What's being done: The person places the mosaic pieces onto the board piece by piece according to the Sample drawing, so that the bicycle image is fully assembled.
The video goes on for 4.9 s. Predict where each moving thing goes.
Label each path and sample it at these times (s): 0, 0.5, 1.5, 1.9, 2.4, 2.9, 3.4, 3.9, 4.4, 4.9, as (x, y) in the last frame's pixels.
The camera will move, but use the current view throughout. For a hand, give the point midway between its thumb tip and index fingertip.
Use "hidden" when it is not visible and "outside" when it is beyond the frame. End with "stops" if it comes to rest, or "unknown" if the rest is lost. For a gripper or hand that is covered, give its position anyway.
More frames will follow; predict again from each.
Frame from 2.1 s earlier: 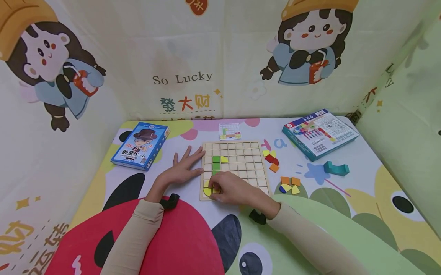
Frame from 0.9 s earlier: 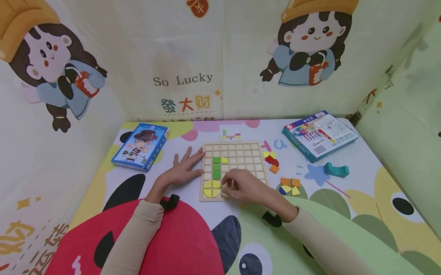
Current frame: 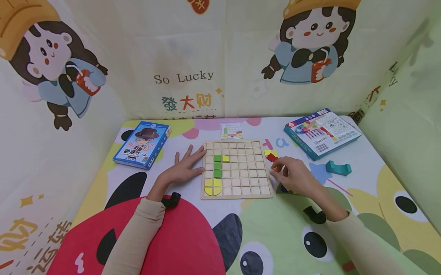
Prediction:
orange square tile: (276, 167) (276, 167) (276, 167) (276, 167) (276, 168) (271, 171) (258, 174) (249, 177) (238, 181) (230, 182)
right hand: (272, 174) (279, 173) (280, 171) (280, 172) (280, 174) (275, 176) (263, 180) (252, 182) (242, 185) (232, 186)

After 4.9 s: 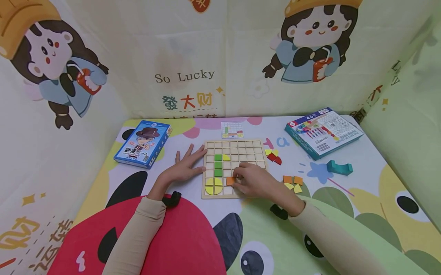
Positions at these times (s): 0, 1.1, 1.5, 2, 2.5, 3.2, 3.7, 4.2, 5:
right hand: (233, 185) (229, 185) (229, 185) (231, 185) (247, 182) (286, 182) (304, 185) stops

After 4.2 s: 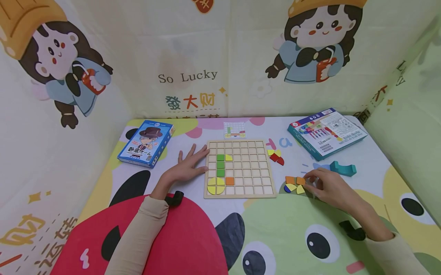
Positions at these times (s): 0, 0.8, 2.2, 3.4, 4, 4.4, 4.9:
orange square tile: (301, 181) (301, 181) (278, 180) (244, 181) (239, 181) stops
right hand: (306, 186) (306, 186) (283, 185) (247, 185) (242, 185) stops

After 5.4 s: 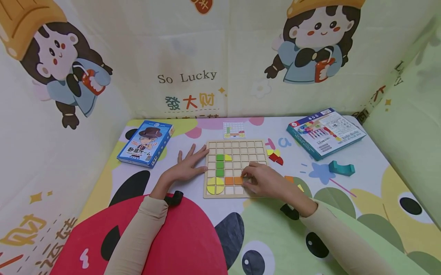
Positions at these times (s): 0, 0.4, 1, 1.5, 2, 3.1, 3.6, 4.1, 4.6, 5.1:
orange square tile: (289, 179) (289, 179) (289, 179) (289, 179) (289, 179) (289, 179) (286, 178) (278, 180) (267, 181) (255, 181)
right hand: (242, 185) (257, 184) (284, 183) (294, 183) (295, 184) (294, 184) (292, 183) (283, 184) (271, 185) (258, 186)

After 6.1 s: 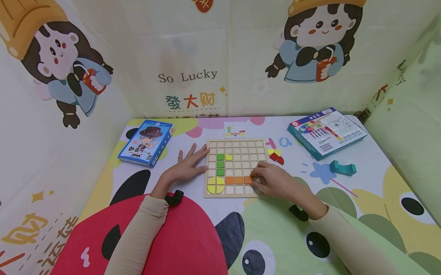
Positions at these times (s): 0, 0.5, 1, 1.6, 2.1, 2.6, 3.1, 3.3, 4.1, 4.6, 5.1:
right hand: (251, 185) (251, 185) (251, 184) (272, 179) (281, 186) (286, 194) (287, 194) (286, 194) (283, 197) stops

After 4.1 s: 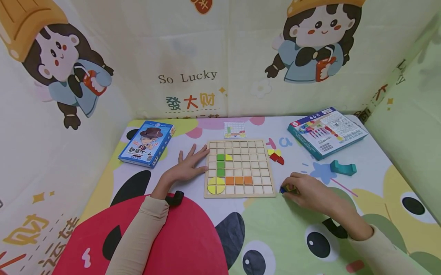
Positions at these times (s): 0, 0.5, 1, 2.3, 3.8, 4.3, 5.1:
dark blue mosaic piece: (283, 190) (282, 192) (281, 193) (280, 191) (244, 190) (238, 187) (239, 188)
right hand: (283, 197) (281, 198) (282, 199) (280, 198) (243, 196) stops

